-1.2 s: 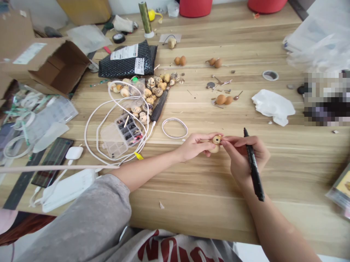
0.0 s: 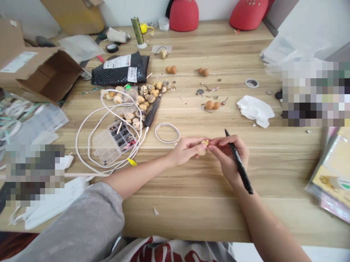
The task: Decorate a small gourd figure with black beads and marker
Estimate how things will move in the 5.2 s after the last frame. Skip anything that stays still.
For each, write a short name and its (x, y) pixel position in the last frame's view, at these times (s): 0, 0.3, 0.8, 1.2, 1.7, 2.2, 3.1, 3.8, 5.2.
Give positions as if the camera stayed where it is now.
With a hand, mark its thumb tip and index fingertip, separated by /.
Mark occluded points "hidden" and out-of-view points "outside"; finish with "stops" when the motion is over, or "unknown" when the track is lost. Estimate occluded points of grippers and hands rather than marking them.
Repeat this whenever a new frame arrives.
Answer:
small pale gourd figure: (203, 147) (202, 146) (198, 149) (197, 151) (196, 151) (198, 149) (196, 152) (199, 155) (196, 151)
black marker pen: (238, 162) (236, 160) (227, 165) (227, 168) (229, 168) (227, 164) (226, 160) (225, 159) (229, 158)
left hand: (208, 147)/(213, 141) (207, 144)/(211, 145) (202, 143)/(206, 150) (201, 144)/(208, 150) (201, 145)/(206, 150) (203, 143)/(209, 147) (203, 144)/(200, 152) (199, 146)/(201, 153) (200, 145)/(200, 150)
right hand: (208, 149)/(221, 148) (207, 149)/(220, 145) (201, 154)/(212, 151) (199, 154)/(209, 154) (200, 152)/(211, 154) (202, 151)/(210, 150) (201, 149)/(200, 144) (201, 148)/(198, 144) (209, 142)/(205, 138)

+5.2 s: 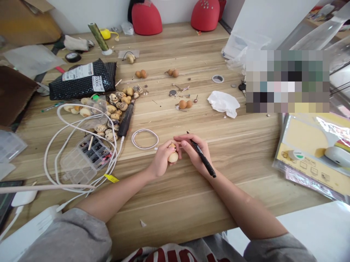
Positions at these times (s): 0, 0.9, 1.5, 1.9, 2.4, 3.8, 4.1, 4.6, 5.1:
black marker pen: (202, 155) (198, 155) (197, 156) (198, 156) (198, 160) (196, 162) stops
right hand: (181, 143)/(178, 139) (175, 153)/(172, 149) (175, 152)/(172, 150) (175, 152)/(172, 148) (177, 152)/(176, 151) stops

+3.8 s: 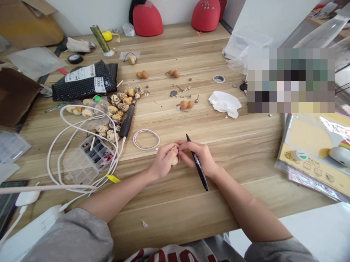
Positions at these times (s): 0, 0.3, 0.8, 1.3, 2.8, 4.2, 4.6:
small pale gourd figure: (175, 156) (175, 157) (175, 157) (174, 157) (174, 158) (168, 153) (168, 153)
left hand: (180, 148)/(180, 155) (180, 149)/(181, 156) (180, 148)/(180, 155) (180, 148)/(180, 156) (180, 149)/(180, 156) (173, 144)/(175, 146) (175, 144)/(175, 147)
right hand: (181, 153)/(178, 155) (181, 154)/(178, 154) (181, 153)/(179, 154) (180, 153)/(179, 154) (180, 153)/(179, 155) (182, 150)/(176, 143) (183, 149)/(176, 143)

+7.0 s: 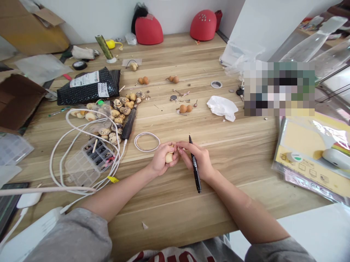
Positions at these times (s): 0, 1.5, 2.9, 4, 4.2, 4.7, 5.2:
right hand: (182, 151)/(175, 146) (181, 153)/(175, 153) (179, 153)/(176, 155) (180, 152)/(178, 154) stops

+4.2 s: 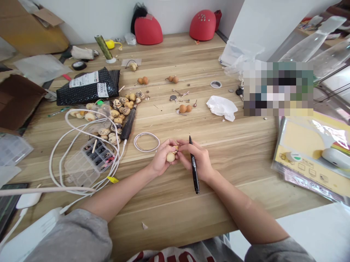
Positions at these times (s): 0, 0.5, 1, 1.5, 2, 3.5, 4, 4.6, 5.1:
left hand: (178, 149)/(175, 148) (179, 150)/(175, 148) (180, 149)/(176, 149) (180, 149)/(176, 148) (180, 149)/(176, 148) (180, 147)/(176, 146) (182, 145)/(178, 145) (181, 143)/(180, 143) (181, 143)/(180, 143)
right hand: (180, 153)/(178, 154) (181, 153)/(179, 154) (181, 154)/(179, 155) (181, 154)/(179, 156) (181, 153)/(178, 154) (181, 151)/(178, 151) (184, 149)/(179, 148) stops

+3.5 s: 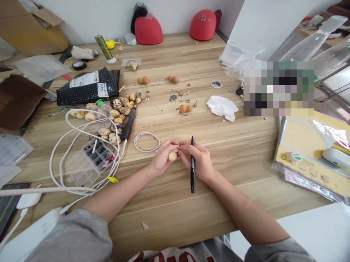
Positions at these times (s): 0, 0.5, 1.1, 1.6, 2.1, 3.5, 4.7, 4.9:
left hand: (180, 147)/(177, 146) (182, 145)/(179, 145) (181, 143)/(180, 143) (181, 143)/(181, 143) (181, 144)/(181, 143) (182, 144)/(180, 143) (183, 145)/(186, 142) (183, 146)/(186, 142)

